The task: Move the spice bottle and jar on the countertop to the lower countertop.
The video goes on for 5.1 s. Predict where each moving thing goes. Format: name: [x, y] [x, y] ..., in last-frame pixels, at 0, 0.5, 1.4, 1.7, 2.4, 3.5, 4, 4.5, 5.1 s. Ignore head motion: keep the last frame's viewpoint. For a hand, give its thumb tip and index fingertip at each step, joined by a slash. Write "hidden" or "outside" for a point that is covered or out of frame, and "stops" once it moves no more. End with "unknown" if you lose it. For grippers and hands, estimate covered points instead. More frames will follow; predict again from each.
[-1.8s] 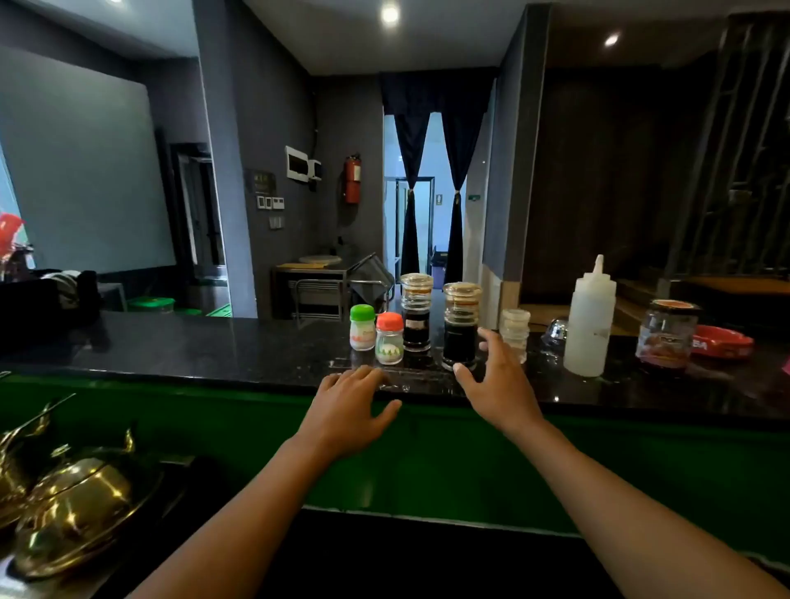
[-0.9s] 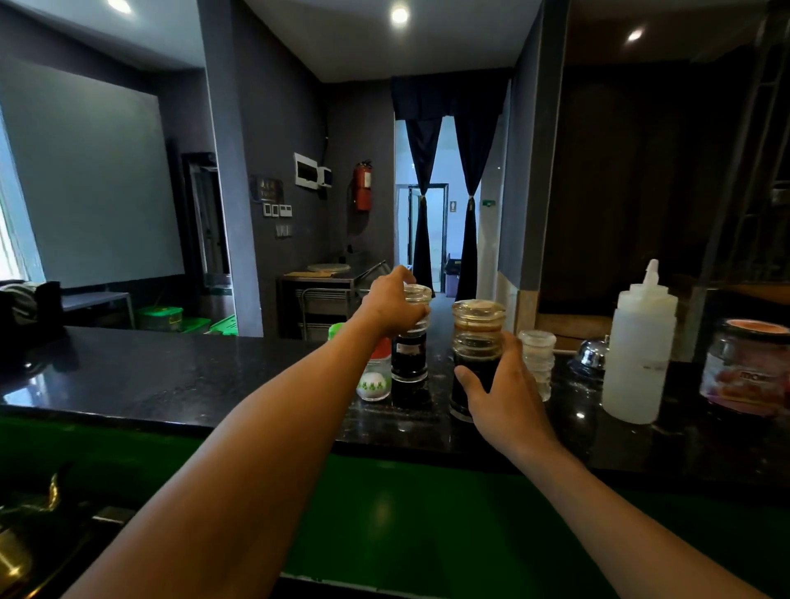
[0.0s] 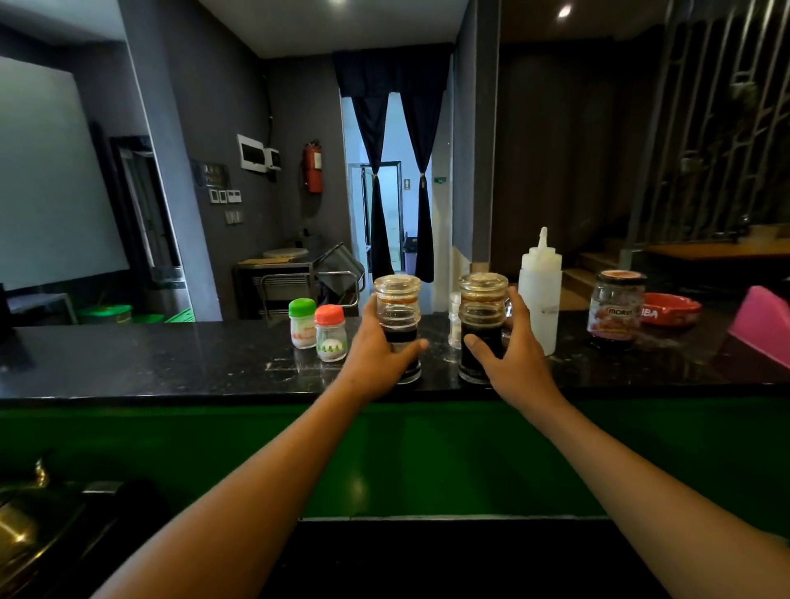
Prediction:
dark sauce cruet with white label: [399, 329] [407, 337] outside outside outside outside stops
dark sauce cruet with plain lid: [481, 327] [469, 336] outside outside [142, 590] outside stops
left hand: [426, 345]/[384, 288] [426, 349]/[393, 307] outside outside outside [237, 548]/[223, 523] [356, 396]/[345, 381] [352, 421]/[347, 377] [301, 299]/[285, 276]
right hand: [466, 335]/[506, 287] [451, 345]/[472, 302] outside outside outside/[159, 570] [268, 526]/[263, 518] [450, 405]/[448, 407] [349, 349]/[352, 323] [317, 332]/[324, 308]

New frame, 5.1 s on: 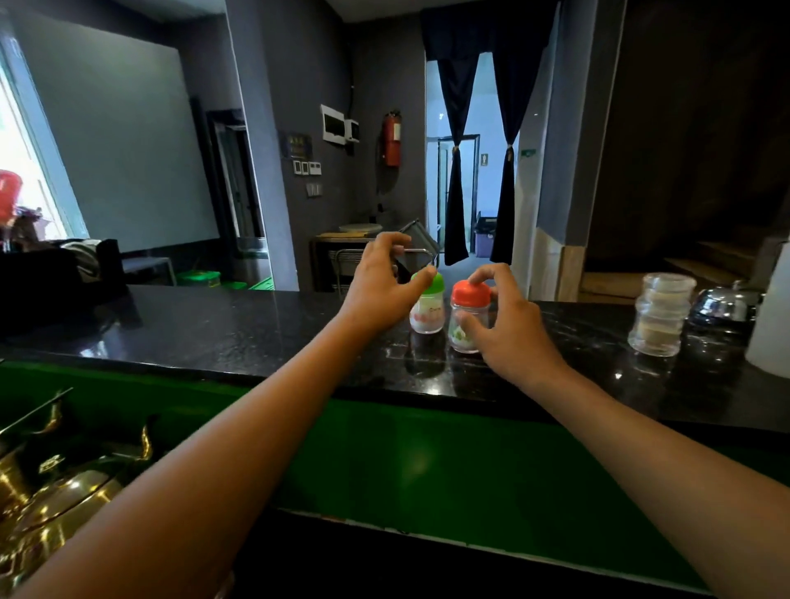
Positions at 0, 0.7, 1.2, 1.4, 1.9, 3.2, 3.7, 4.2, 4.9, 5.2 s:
green-capped spice shaker: [427, 304] [394, 326] outside outside outside outside stops
red-capped spice shaker: [468, 316] [448, 327] outside outside outside outside stops
small clear ribbed shaker: [660, 315] [660, 315] [660, 315] [660, 315] [660, 315] [660, 315] [660, 315] [660, 315] [667, 319] [742, 344]
white squeeze bottle: [773, 315] [773, 315] [773, 315] [773, 315] [773, 315] [773, 315] [773, 315] outside outside outside
left hand: [435, 270]/[413, 241] [413, 340]/[393, 287] outside outside outside outside/[479, 587] [632, 378]/[586, 350] [636, 377]/[583, 356] [698, 341]/[658, 302] [779, 384]/[727, 320]
right hand: [455, 315]/[469, 284] [433, 339]/[451, 279] outside outside outside outside/[554, 572] outside [764, 327]/outside [767, 327]/outside outside

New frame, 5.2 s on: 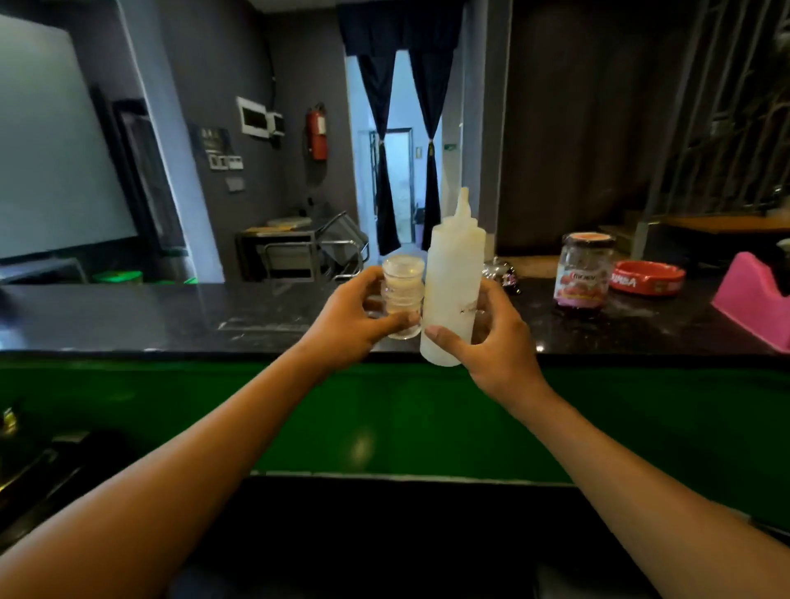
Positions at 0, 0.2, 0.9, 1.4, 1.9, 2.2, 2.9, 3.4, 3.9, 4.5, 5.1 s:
small clear ribbed shaker: [402, 296] [330, 387] outside outside outside stops
white squeeze bottle: [452, 288] [385, 367] outside outside outside outside stops
glass jam jar: [584, 272] [584, 272] [584, 272] [584, 272] [584, 272] [584, 272] [584, 272] [584, 272] [581, 271] [383, 360] [184, 565]
left hand: [417, 319]/[405, 282] [352, 419]/[335, 358] outside outside outside outside [416, 434]/[414, 408] [455, 340]/[438, 333] [456, 338]/[440, 334] [302, 438]/[302, 407] outside
right hand: [426, 328]/[460, 280] [368, 425]/[393, 352] outside outside outside outside [458, 451]/[459, 435] [583, 332]/[618, 281] [552, 282]/[612, 237] [364, 384]/[409, 289] outside/[223, 532]

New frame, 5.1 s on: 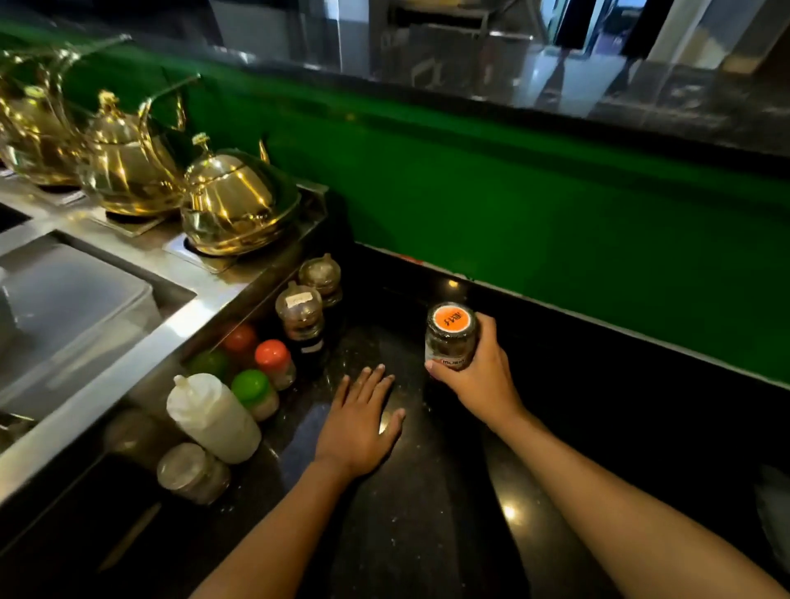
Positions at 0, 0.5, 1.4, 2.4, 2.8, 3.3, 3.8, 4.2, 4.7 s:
glass jam jar: [451, 337] [372, 279] [354, 272] stops
left hand: [403, 407]/[391, 368] [398, 404]/[389, 371] [485, 404]/[483, 361] outside outside outside outside outside outside
right hand: [424, 367]/[459, 320] [356, 305]/[381, 271] [595, 379]/[613, 339] outside outside outside outside outside outside

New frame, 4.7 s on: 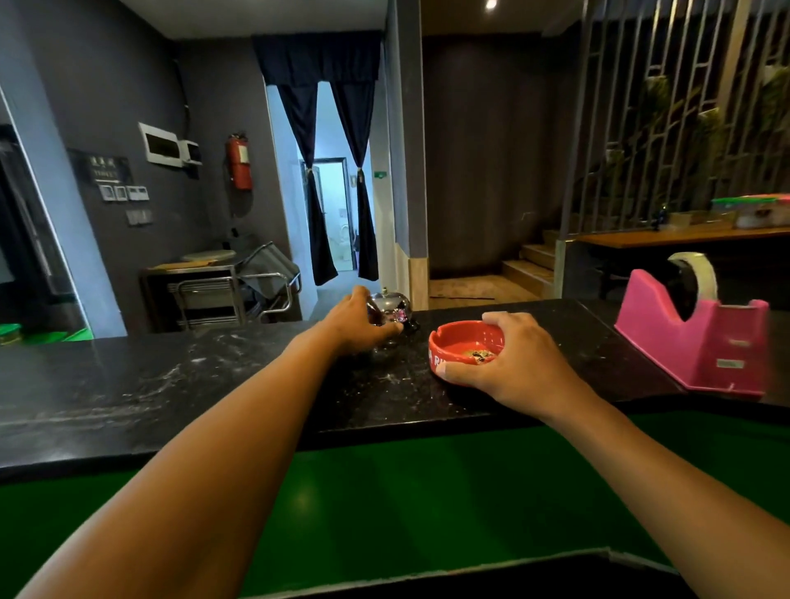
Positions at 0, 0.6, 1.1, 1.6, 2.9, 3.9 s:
red ashtray: [467, 351] [463, 349] [459, 358] outside outside outside
silver service bell: [388, 311] [392, 312] [356, 319] outside outside outside
left hand: [401, 329]/[373, 298] [420, 329]/[386, 297] [386, 359]/[362, 282] outside outside outside/[323, 558]
right hand: [436, 369]/[480, 310] [434, 372]/[477, 305] [430, 397]/[469, 310] outside/[218, 514] outside [385, 572]/[386, 559]

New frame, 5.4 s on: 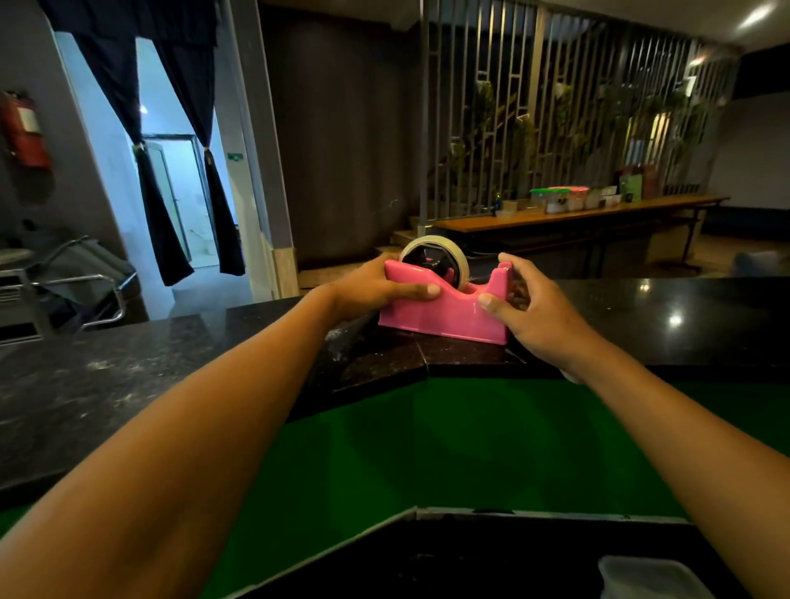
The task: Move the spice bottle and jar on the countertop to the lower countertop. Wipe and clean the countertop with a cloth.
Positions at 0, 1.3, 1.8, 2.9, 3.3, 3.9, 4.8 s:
pink tape dispenser: [444, 300] hidden outside outside stops
right hand: [480, 295]/[497, 252] outside outside outside outside outside outside

